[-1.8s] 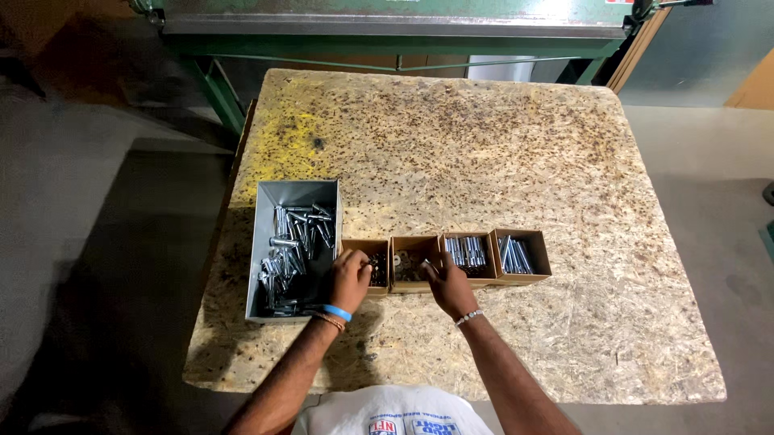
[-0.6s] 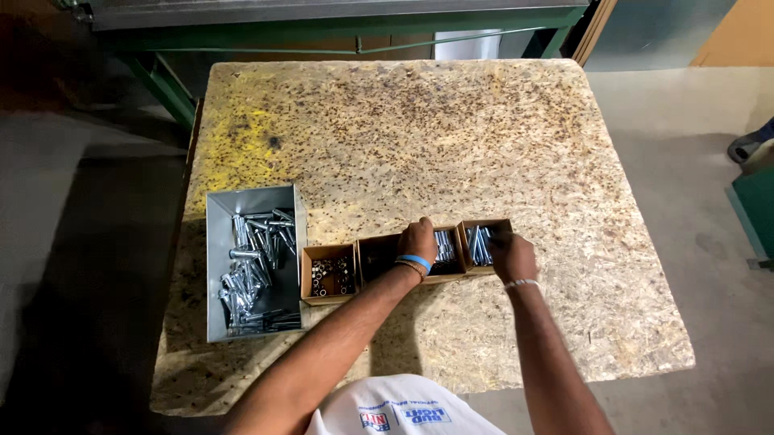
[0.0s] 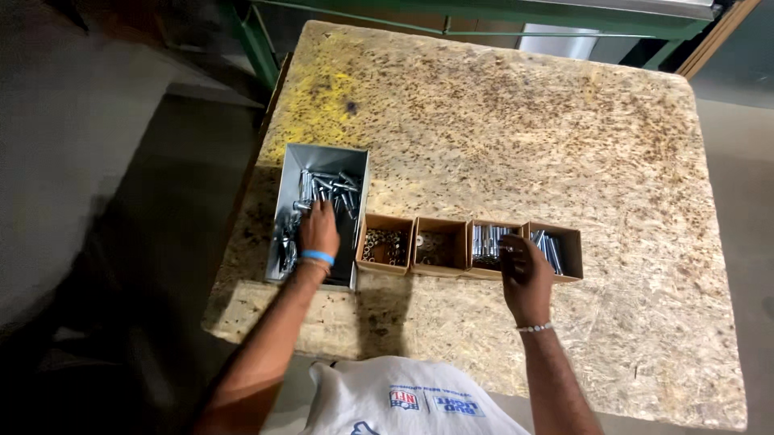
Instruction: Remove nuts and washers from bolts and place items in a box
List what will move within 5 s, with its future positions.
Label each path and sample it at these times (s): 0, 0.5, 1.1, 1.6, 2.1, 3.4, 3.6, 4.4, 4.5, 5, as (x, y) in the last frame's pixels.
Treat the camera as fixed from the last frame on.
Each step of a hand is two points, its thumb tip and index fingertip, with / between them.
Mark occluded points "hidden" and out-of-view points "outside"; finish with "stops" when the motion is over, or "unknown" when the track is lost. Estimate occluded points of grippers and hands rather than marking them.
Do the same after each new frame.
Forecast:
steel anchor bolt: hidden hidden (443, 244) (433, 261) (423, 254) (417, 245) (416, 247) (437, 256) (442, 264) (550, 261)
left hand: (329, 219)/(329, 212) (321, 205)/(323, 201) (430, 271)/(443, 271) (427, 257)/(424, 256) (424, 230)/(408, 256) (410, 231)/(406, 243) (407, 235)/(402, 248) (432, 260)/(431, 274) (443, 264)/(442, 277) (489, 238)/(477, 247)
right hand: (500, 253)/(502, 234) (462, 245)/(463, 227) (441, 245)/(427, 254) (434, 261)/(426, 270) (429, 259)/(420, 250) (420, 257)/(419, 244) (416, 256)/(417, 244) (443, 273)/(437, 253) (439, 270)/(431, 251) (543, 265)/(544, 256)

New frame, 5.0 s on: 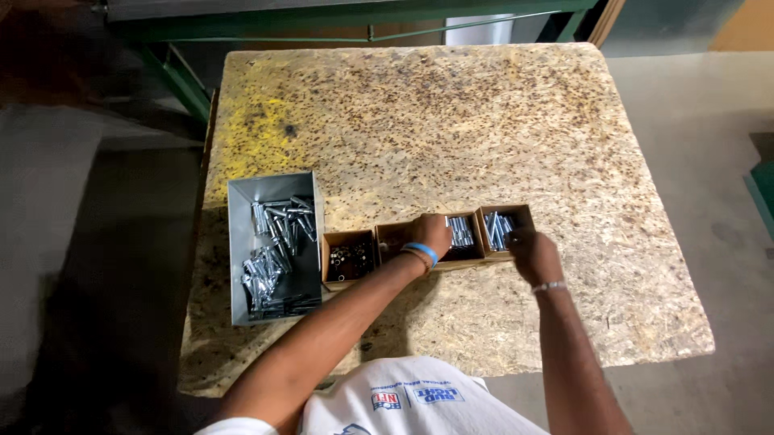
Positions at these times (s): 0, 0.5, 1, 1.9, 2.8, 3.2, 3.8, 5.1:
steel anchor bolt: (510, 237) (503, 222) hidden hidden hidden hidden hidden hidden
steel anchor bolt: hidden hidden hidden (333, 266) (363, 258) (365, 253) (359, 255) (386, 244)
left hand: (448, 228)/(439, 239) (420, 223)/(420, 229) (278, 260)/(282, 261) (336, 269)/(338, 266) (358, 244)/(349, 266) (350, 252)/(350, 261) (354, 232)/(339, 267) (354, 245)/(340, 255)
right hand: (504, 241)/(504, 233) (509, 221)/(502, 215) (443, 249)/(437, 226) (372, 287)/(367, 249) (367, 261)/(360, 263) (368, 257)/(365, 254) (363, 268)/(359, 259) (386, 257)/(386, 243)

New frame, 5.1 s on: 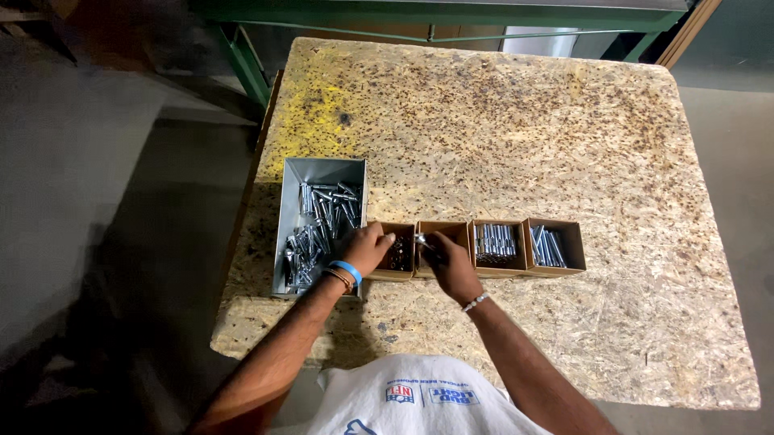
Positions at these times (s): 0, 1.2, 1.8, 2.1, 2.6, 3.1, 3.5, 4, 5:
steel anchor bolt: (424, 242) (501, 263) (547, 244) (548, 238) hidden hidden hidden hidden hidden
steel anchor bolt: hidden hidden hidden hidden hidden hidden (365, 238) (404, 259) (407, 243)
metal anchor sleeve: (423, 240) (474, 234) hidden hidden hidden hidden hidden hidden hidden
left hand: (393, 238)/(378, 246) (470, 219)/(465, 219) (480, 233)/(478, 230) (420, 216)/(421, 221) (319, 248)/(322, 246) (331, 241)/(329, 246) (375, 260)/(371, 259) (399, 250)/(400, 247) (396, 232)/(393, 247)
right hand: (423, 254)/(424, 241) (502, 272)/(501, 265) (549, 245)/(550, 239) (550, 240)/(548, 233) (461, 246)/(460, 227) (428, 268)/(423, 252) (406, 255)/(393, 267) (411, 258)/(401, 263) (411, 246)/(407, 249)

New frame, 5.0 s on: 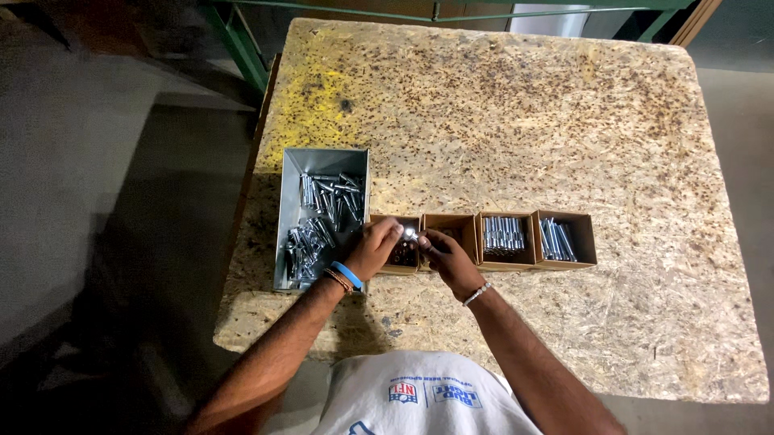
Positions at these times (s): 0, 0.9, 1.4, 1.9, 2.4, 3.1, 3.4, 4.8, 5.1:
steel anchor bolt: (412, 236) (409, 239) (409, 239) (409, 240) (433, 230) (450, 255) (483, 257) hidden hidden
left hand: (401, 225)/(398, 239) (404, 235)/(401, 237) (405, 236)/(404, 235) (404, 225)/(401, 233) (392, 237)/(375, 232) (440, 254)/(441, 261) (480, 252)/(475, 260) (330, 229)/(330, 231) (337, 247)/(337, 244)
right hand: (417, 238)/(413, 241) (413, 239)/(408, 241) (410, 236)/(407, 238) (412, 238)/(411, 235) (434, 236)/(431, 230) (446, 262)/(444, 245) (462, 269)/(473, 250) (519, 233)/(515, 221) (452, 258)/(454, 231)

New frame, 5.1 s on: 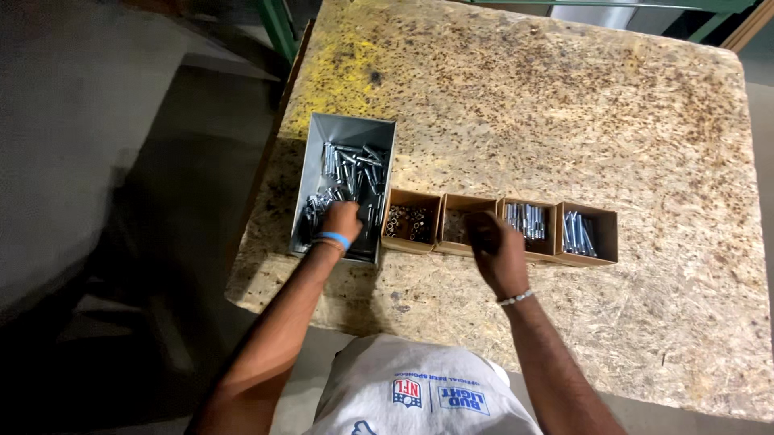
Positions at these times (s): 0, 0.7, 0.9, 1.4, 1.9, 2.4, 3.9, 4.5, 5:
steel anchor bolt: hidden (384, 215) (407, 224) (429, 228) (435, 226) (430, 220) (483, 227) (509, 258) (579, 236)
left hand: (354, 221)/(354, 218) (386, 234)/(383, 230) (392, 220)/(393, 222) (427, 217)/(410, 239) (431, 211)/(414, 232) (427, 209)/(421, 221) (435, 223)/(425, 227) (496, 215)/(486, 223) (521, 211)/(510, 220)
right hand: (471, 241)/(476, 214) (397, 224)/(396, 218) (409, 227)/(401, 224) (430, 234)/(424, 232) (434, 228)/(428, 231) (431, 223)/(425, 222) (472, 234)/(475, 236) (498, 275)/(505, 266) (573, 240)/(579, 230)

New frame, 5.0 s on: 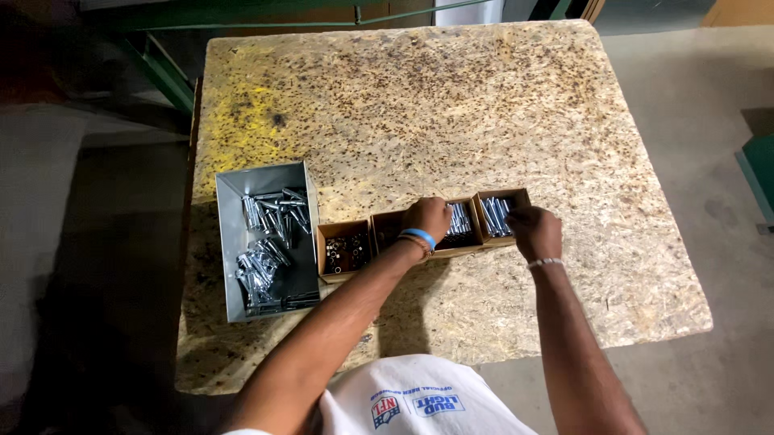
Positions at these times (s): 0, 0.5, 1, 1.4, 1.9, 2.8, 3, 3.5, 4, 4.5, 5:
steel anchor bolt: hidden hidden hidden hidden (337, 270) (375, 262) (371, 258) (368, 248) (365, 248) (371, 241) (410, 249)
left hand: (450, 209)/(443, 219) (293, 242)/(292, 248) (301, 284)/(305, 283) (297, 285)/(303, 282) (334, 270)/(339, 263) (368, 262)/(366, 265) (363, 238)/(358, 269) (358, 234)/(359, 257) (361, 236)/(357, 248) (345, 227)/(341, 243) (380, 239)/(384, 236)
right hand: (504, 220)/(507, 209) (482, 212)/(478, 210) (380, 263)/(373, 254) (376, 280)/(368, 267) (343, 290)/(335, 266) (377, 258)/(378, 273) (368, 259)/(368, 265) (369, 245)/(366, 245) (366, 248)/(363, 244) (374, 239)/(369, 234) (417, 260)/(412, 248)

